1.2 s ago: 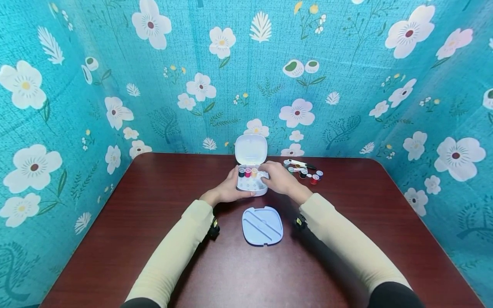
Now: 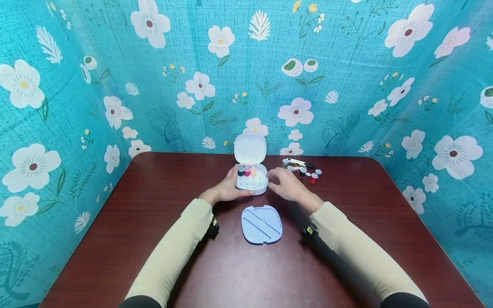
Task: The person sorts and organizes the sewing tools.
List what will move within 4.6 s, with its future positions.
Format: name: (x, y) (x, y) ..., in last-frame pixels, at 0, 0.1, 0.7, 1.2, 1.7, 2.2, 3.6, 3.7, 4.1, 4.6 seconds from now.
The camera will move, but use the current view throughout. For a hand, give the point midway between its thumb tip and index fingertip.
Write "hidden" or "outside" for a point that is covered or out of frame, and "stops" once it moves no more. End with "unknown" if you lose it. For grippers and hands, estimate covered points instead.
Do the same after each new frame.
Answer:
right hand: (271, 181) (272, 182) (280, 184) (285, 185) (291, 184) (303, 183) (318, 177) (318, 177) (316, 175) (314, 175)

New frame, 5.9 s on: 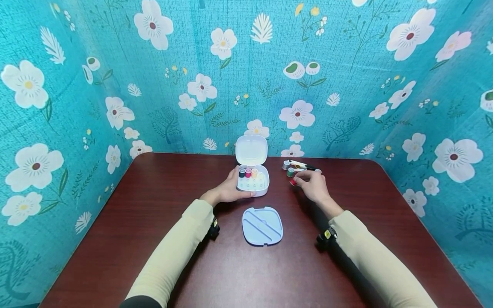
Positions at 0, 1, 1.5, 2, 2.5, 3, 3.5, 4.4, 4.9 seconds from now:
red thread spool: (293, 181) (282, 179) (278, 178) (274, 177) (272, 176) (269, 175) (266, 174) (266, 171) (264, 170)
right hand: (300, 176) (288, 174) (283, 173) (280, 172) (278, 172) (275, 171) (272, 170) (270, 166) (268, 165)

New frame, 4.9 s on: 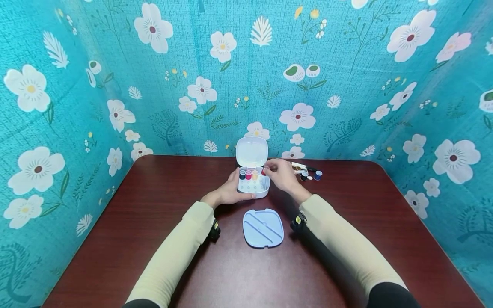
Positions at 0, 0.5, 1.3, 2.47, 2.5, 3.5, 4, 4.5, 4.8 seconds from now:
right hand: (268, 167) (267, 166) (265, 169) (263, 173) (263, 173) (262, 175) (263, 175) (266, 176) (268, 178)

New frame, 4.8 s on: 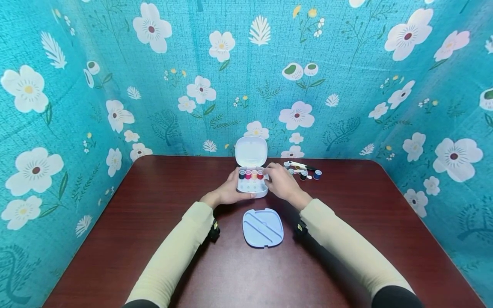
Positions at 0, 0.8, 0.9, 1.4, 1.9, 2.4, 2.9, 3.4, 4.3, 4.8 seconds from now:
right hand: (268, 177) (275, 180) (278, 180) (292, 175) (305, 171) (308, 171) (308, 171) (307, 172) (305, 174) (302, 176)

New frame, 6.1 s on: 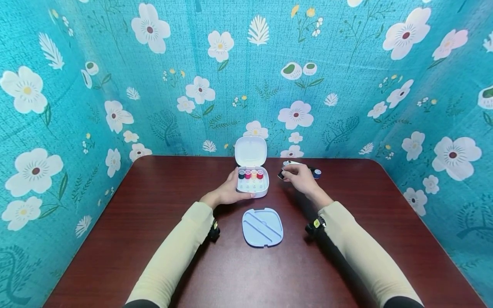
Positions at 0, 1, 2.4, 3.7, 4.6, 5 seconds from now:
black thread spool: (281, 175) (267, 177) (249, 178) (241, 179) stops
right hand: (287, 170) (272, 172) (253, 174) (246, 177) stops

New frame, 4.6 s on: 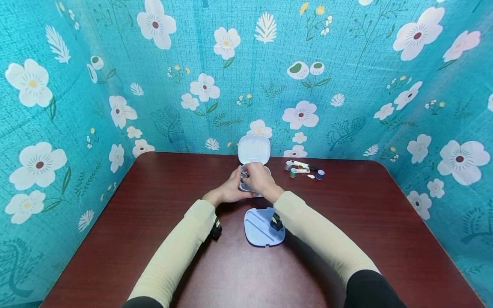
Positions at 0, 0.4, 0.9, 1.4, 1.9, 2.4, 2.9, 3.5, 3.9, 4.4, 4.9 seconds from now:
right hand: (247, 175) (248, 174) (254, 173) (260, 173) (267, 174) (272, 176) (280, 176) (289, 174) (296, 171) stops

